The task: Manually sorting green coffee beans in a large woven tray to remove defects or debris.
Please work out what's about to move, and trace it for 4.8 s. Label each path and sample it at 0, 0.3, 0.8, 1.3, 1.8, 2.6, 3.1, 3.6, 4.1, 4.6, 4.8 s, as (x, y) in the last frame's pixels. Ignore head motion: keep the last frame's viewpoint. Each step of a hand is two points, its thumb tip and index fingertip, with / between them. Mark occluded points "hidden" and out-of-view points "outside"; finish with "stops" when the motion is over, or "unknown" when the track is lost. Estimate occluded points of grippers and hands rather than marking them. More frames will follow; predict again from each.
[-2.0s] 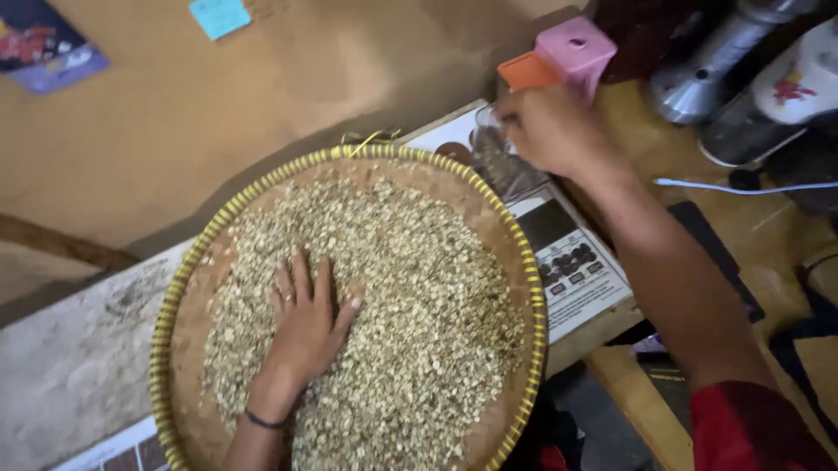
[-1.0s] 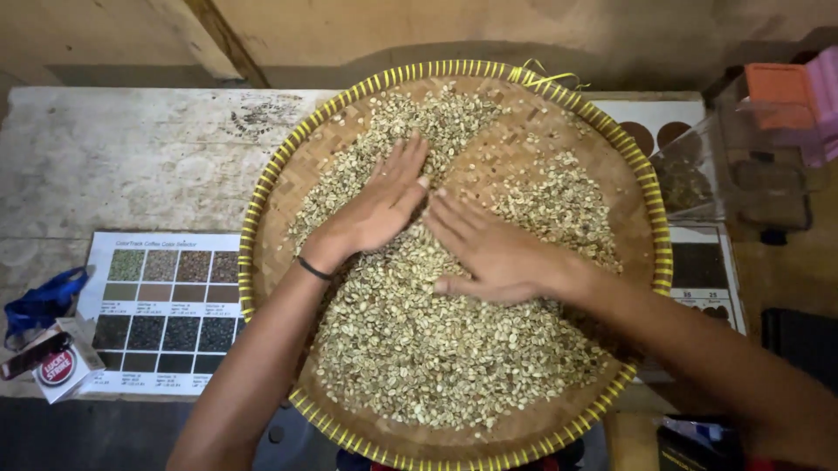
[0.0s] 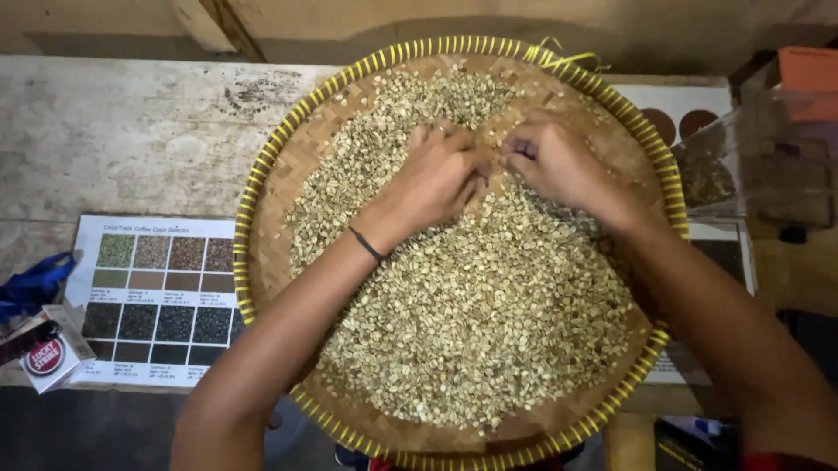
left hand: (478, 187)/(477, 187) (490, 195)/(488, 192) (435, 150)/(439, 142) (424, 171)/(430, 167) (431, 173)/(439, 166) (509, 227)/(501, 176) (487, 206)/(494, 206) (381, 165)/(417, 136) (419, 174)/(423, 169) (388, 145)/(401, 153) (399, 158)/(400, 160)
right hand: (511, 170)/(512, 163) (516, 153)/(520, 145) (500, 140)/(495, 139) (484, 144)/(481, 135) (474, 149)/(465, 138) (509, 111)/(507, 107) (480, 154)/(474, 146) (436, 175)/(430, 172) (467, 157)/(462, 154) (444, 162)/(425, 157) (436, 169)/(424, 168)

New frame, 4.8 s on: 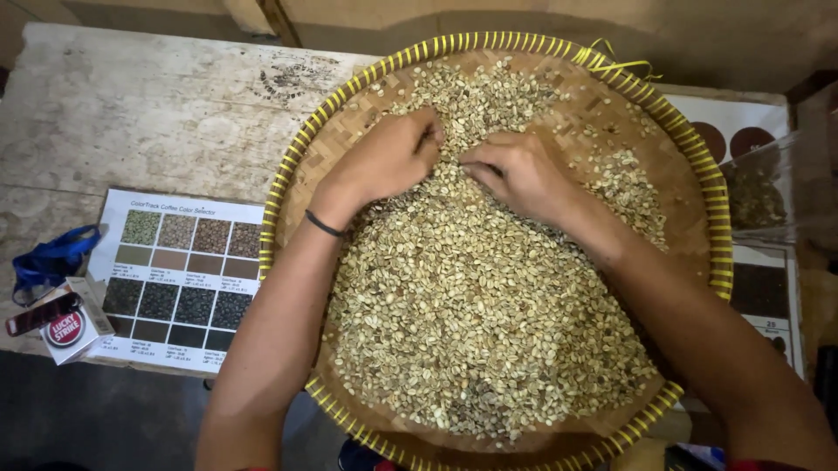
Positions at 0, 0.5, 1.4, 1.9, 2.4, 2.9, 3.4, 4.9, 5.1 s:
left hand: (437, 155)/(437, 157) (434, 175)/(436, 176) (439, 178)/(441, 177) (442, 175)/(436, 177) (446, 125)/(452, 134) (463, 167)/(478, 166) (447, 171)/(455, 173) (465, 180)/(468, 179) (462, 170)/(461, 174)
right hand: (472, 169)/(460, 167) (508, 141)/(509, 137) (479, 162)/(467, 161) (479, 186)/(477, 178) (502, 153)/(491, 146) (495, 159)/(490, 160) (504, 161)/(496, 156) (511, 166)/(506, 162) (526, 152)/(508, 148)

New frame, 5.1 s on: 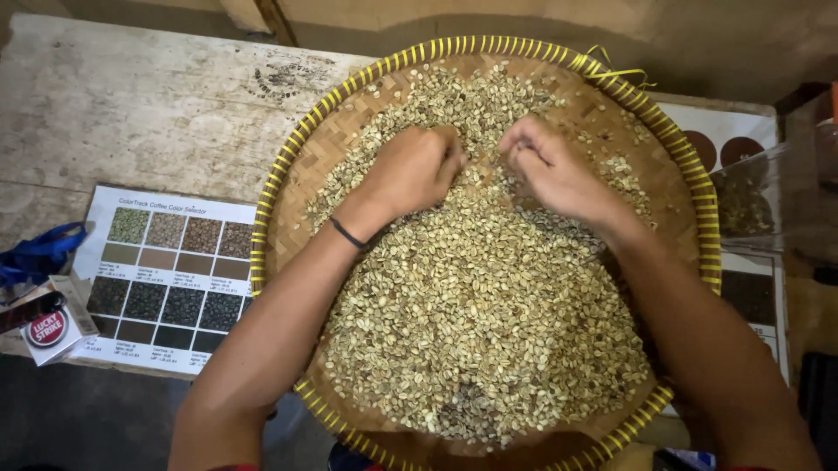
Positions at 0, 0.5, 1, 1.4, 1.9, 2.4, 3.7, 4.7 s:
left hand: (458, 174)/(457, 178) (442, 152)/(445, 172) (437, 187)/(439, 188) (437, 195)/(432, 197) (437, 119)/(437, 140) (445, 132)/(460, 138) (459, 182)/(462, 182) (456, 125)/(467, 142)
right hand: (523, 158)/(505, 153) (488, 187)/(486, 185) (495, 171)/(497, 167) (489, 162)/(469, 147) (484, 158)/(470, 151) (495, 154)/(478, 151) (544, 157)/(514, 170) (540, 164)/(520, 170)

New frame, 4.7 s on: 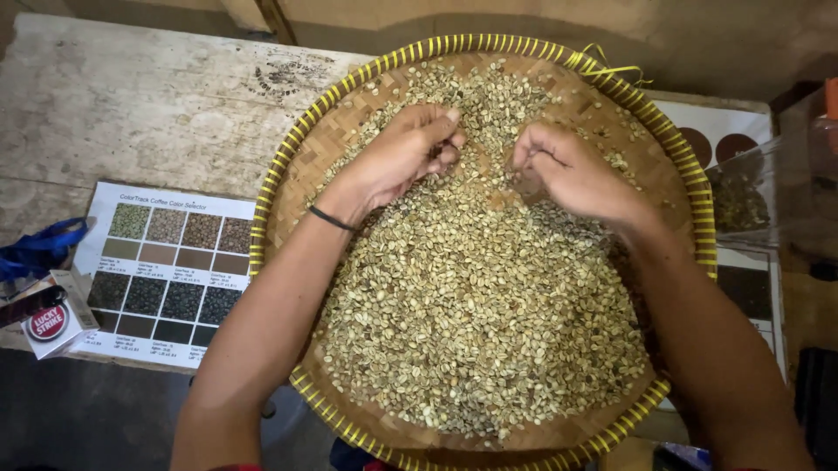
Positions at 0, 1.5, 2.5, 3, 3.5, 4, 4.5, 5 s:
left hand: (455, 120)/(466, 137) (412, 176)/(419, 173) (429, 140)/(430, 156) (418, 158)/(428, 172) (421, 189)/(421, 191) (419, 133)/(421, 159) (428, 209)/(431, 201) (421, 194)/(417, 199)
right hand: (538, 159)/(519, 165) (511, 193)/(503, 194) (452, 199)/(451, 204) (444, 197)/(435, 197) (463, 192)/(456, 197) (443, 198)/(426, 198) (466, 192)/(460, 193) (469, 187)/(460, 182)

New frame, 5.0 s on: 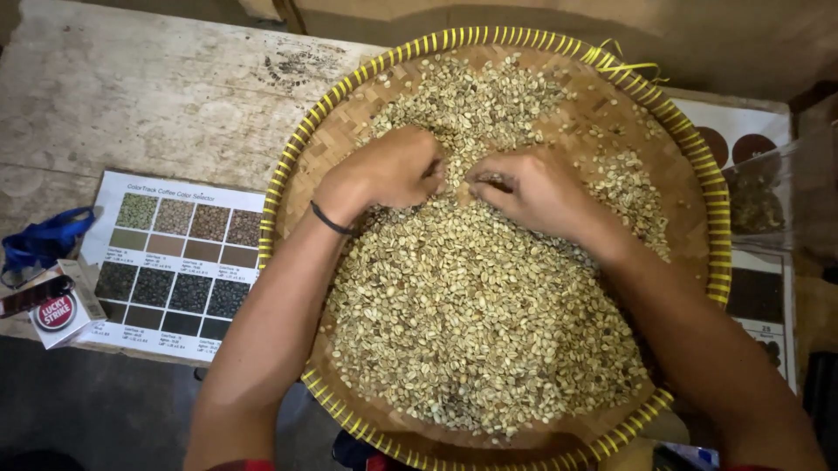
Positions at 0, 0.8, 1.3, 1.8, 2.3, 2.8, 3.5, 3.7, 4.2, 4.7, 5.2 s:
left hand: (432, 192)/(428, 197) (432, 151)/(429, 157) (431, 168)/(433, 167) (431, 174)/(430, 178) (450, 136)/(446, 143) (462, 173)/(466, 184) (458, 191)/(454, 189) (463, 175)/(465, 168) (456, 176)/(457, 173) (465, 203)/(471, 202) (466, 187)/(463, 189)
right hand: (481, 185)/(472, 180) (464, 205)/(462, 209) (518, 149)/(514, 153) (508, 163)/(492, 161) (477, 180)/(468, 180) (523, 142)/(517, 148) (505, 191)/(496, 191) (523, 167)/(516, 161) (512, 177)/(502, 173) (503, 183)/(505, 184) (512, 193)/(508, 191)

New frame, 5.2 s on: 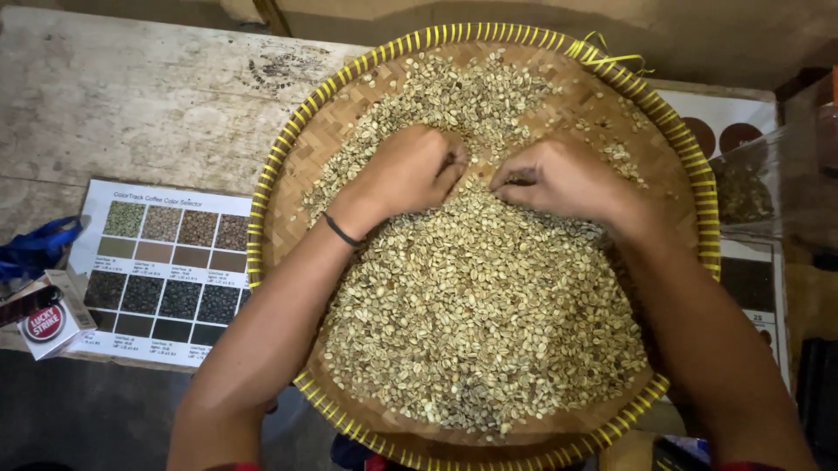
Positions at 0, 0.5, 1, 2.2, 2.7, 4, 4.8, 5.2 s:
left hand: (454, 183)/(451, 186) (480, 215)/(483, 210) (471, 215)/(472, 212) (436, 177)/(437, 182) (434, 200)/(445, 198) (419, 210)/(435, 210) (443, 222)/(445, 216) (432, 139)/(433, 154)
right hand: (501, 189)/(497, 187) (499, 192)/(506, 190) (518, 159)/(515, 166) (511, 193)/(502, 199) (502, 189)/(490, 185) (461, 217)/(452, 211) (472, 216)/(467, 213) (454, 212)/(444, 210)

